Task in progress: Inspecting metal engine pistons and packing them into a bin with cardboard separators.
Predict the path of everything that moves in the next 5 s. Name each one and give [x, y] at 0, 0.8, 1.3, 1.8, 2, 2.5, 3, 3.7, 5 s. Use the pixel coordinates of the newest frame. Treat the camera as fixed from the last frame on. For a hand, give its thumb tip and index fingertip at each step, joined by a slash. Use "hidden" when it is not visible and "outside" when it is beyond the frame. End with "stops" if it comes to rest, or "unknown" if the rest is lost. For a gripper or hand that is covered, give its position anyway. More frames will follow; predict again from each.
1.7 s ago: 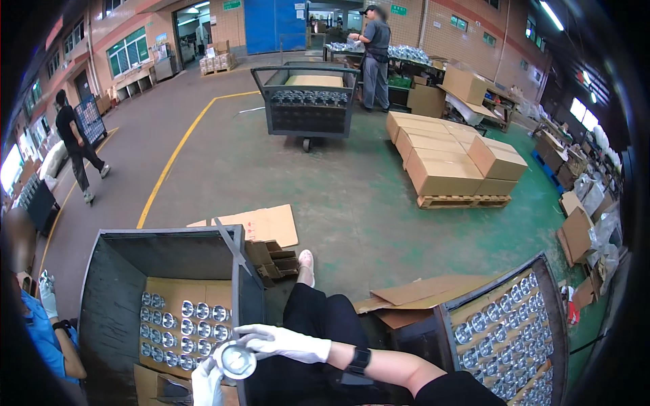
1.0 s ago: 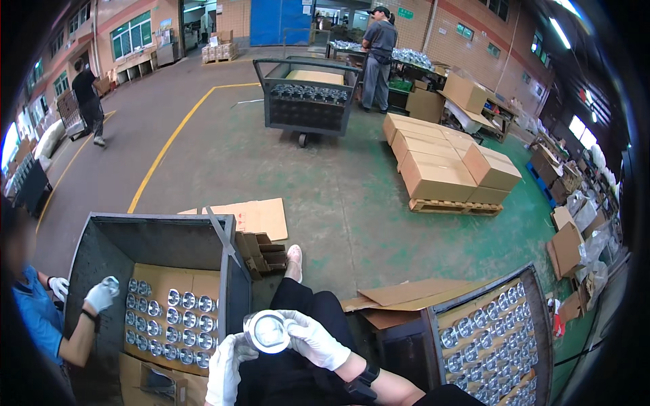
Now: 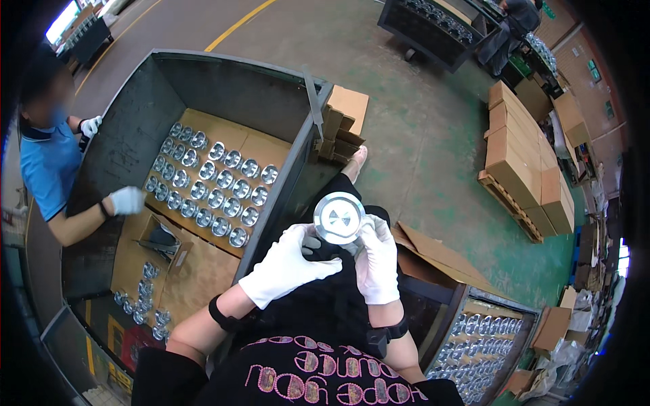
silver metal piston: [338, 218] [341, 249] [344, 249] [341, 231] [344, 230] [343, 230] [335, 230] [321, 227] [309, 230]
flat metal file: [314, 101] [314, 101] [314, 101] [314, 101] [314, 101] [314, 101] [314, 101] [314, 101] [315, 203]
left hand: [338, 266]/[316, 231] [338, 265]/[325, 234] [331, 246]/[329, 242] [332, 249]/[329, 217] [333, 247]/[329, 213] [338, 247]/[327, 217] [342, 248]/[327, 212] [320, 242]/[311, 226] [304, 240]/[303, 226]
right hand: [363, 226]/[363, 217] [353, 238]/[355, 225] [370, 219]/[355, 222] [357, 233]/[329, 223] [367, 227]/[331, 221] [374, 220]/[343, 215] [363, 227]/[349, 216] [344, 180]/[337, 173] [358, 241]/[358, 223]

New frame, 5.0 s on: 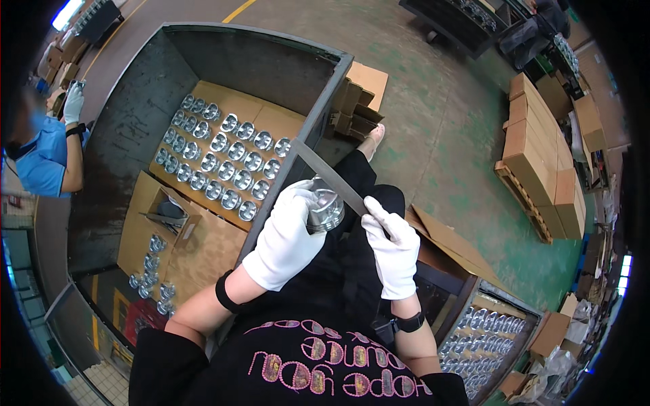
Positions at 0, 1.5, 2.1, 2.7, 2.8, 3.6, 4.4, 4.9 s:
silver metal piston: [323, 207] [311, 209] [322, 216] [308, 192] [310, 192] [326, 200] [326, 197] [338, 195]
flat metal file: [331, 179] [327, 182] [326, 179] [330, 69] stops
left hand: [317, 217]/[316, 203] [314, 222]/[306, 198] [312, 229]/[312, 208] [314, 220]/[299, 184] [316, 218]/[300, 182] [330, 217]/[314, 182] [327, 217]/[313, 188] [317, 212]/[312, 184]
right hand: [373, 222]/[374, 203] [359, 229]/[363, 209] [366, 223]/[367, 202] [344, 95]/[353, 83] [344, 97]/[354, 85] [357, 196]/[343, 181] [365, 187]/[322, 185] [315, 217]/[355, 182]

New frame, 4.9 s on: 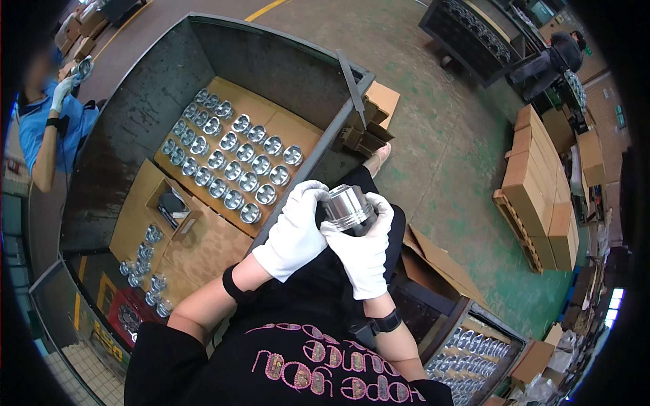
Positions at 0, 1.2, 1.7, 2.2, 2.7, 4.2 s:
silver metal piston: [347, 208] [348, 209] [345, 213] [350, 211] [359, 225] [243, 113]
left hand: [325, 223]/[324, 195] [337, 214]/[325, 182] [346, 209]/[340, 194] [314, 192]/[321, 187] [364, 251]/[349, 200] [259, 128]/[246, 123]
right hand: [324, 227]/[365, 197] [346, 228]/[367, 195] [332, 223]/[365, 204] [333, 226]/[371, 202] [378, 208]/[355, 198] [302, 191]/[295, 173]

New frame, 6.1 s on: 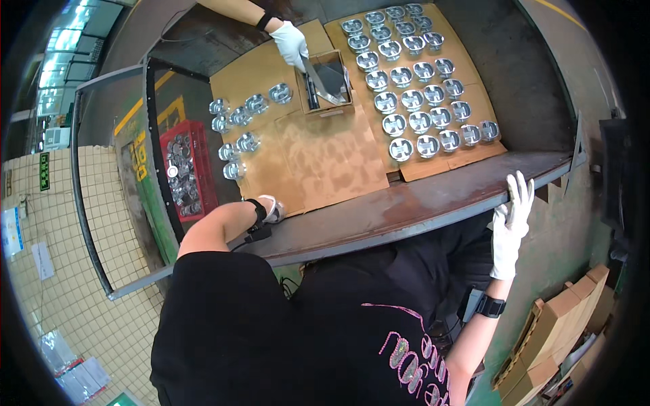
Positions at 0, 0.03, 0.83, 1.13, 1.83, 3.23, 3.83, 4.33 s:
silver metal piston: hidden hidden [442, 145] hidden [576, 306] [567, 297] [566, 291] [566, 289]
left hand: [266, 221]/[268, 219] [264, 222]/[265, 219] [393, 137]/[391, 132] [518, 201]/[520, 185] [534, 236]/[525, 224] [516, 273]/[535, 253] [513, 261]/[541, 245] [512, 267]/[536, 242]
right hand: [504, 208]/[508, 174] [502, 206]/[506, 172] [499, 206]/[509, 185] [541, 263]/[536, 222] [532, 278]/[541, 260] [525, 272]/[525, 248] [534, 280]/[535, 253] [532, 271]/[525, 239]

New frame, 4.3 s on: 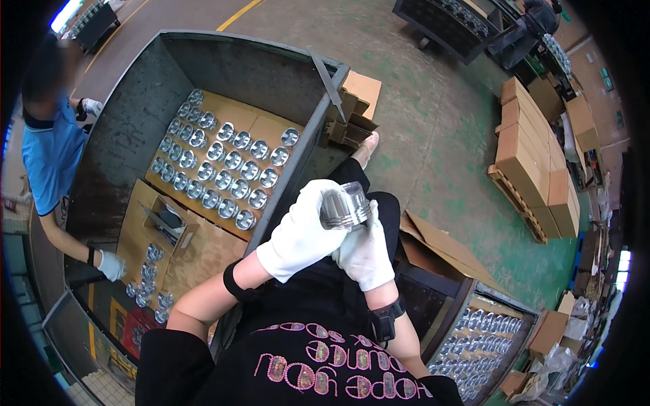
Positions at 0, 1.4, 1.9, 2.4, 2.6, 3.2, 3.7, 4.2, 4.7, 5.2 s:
silver metal piston: [345, 206] [348, 204] [369, 230] [356, 222] [328, 211] [228, 128] [273, 133] stops
left hand: [344, 225]/[338, 188] [330, 203]/[321, 180] [364, 243]/[362, 204] [358, 237]/[345, 198] [325, 224]/[319, 184] [239, 141]/[226, 139] [278, 138]/[264, 135] [226, 252]/[226, 256] [188, 328]/[181, 330] [207, 302]/[203, 309]
right hand: [378, 201]/[336, 194] [352, 218]/[364, 188] [387, 199]/[357, 191] [371, 198]/[351, 195] [360, 178]/[323, 171] [273, 202]/[272, 175] [269, 223]/[266, 194] [288, 193]/[280, 171] [293, 181]/[286, 163] [298, 181]/[293, 162]

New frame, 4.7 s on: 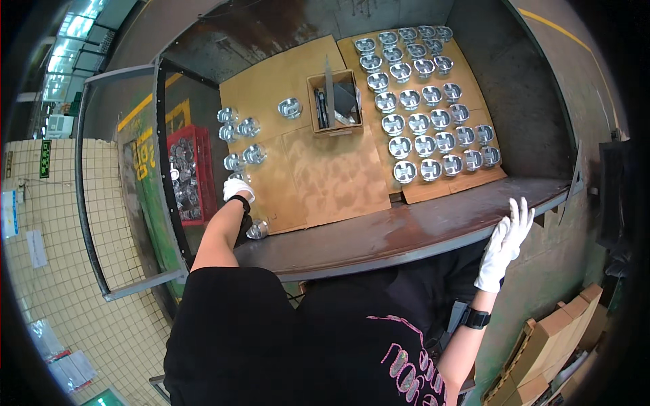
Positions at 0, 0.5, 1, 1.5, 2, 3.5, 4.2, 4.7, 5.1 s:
silver metal piston: [258, 229] [258, 229] [258, 229] [258, 220] [257, 195] [551, 295] [551, 303] [539, 291] [540, 288]
left hand: [242, 190]/[232, 185] [280, 184]/[269, 186] [255, 210]/[250, 208] [258, 219]/[260, 215] [251, 183]/[253, 186] [524, 288]/[531, 276] [526, 282]/[527, 270] [510, 284]/[532, 271] [515, 282]/[539, 260]
right hand: [505, 219]/[512, 200] [509, 224]/[517, 205] [506, 219]/[515, 200] [505, 217]/[513, 197] [498, 215]/[506, 196] [522, 291]/[529, 258] [506, 284]/[554, 288] [520, 286]/[521, 262] [528, 297]/[531, 274]

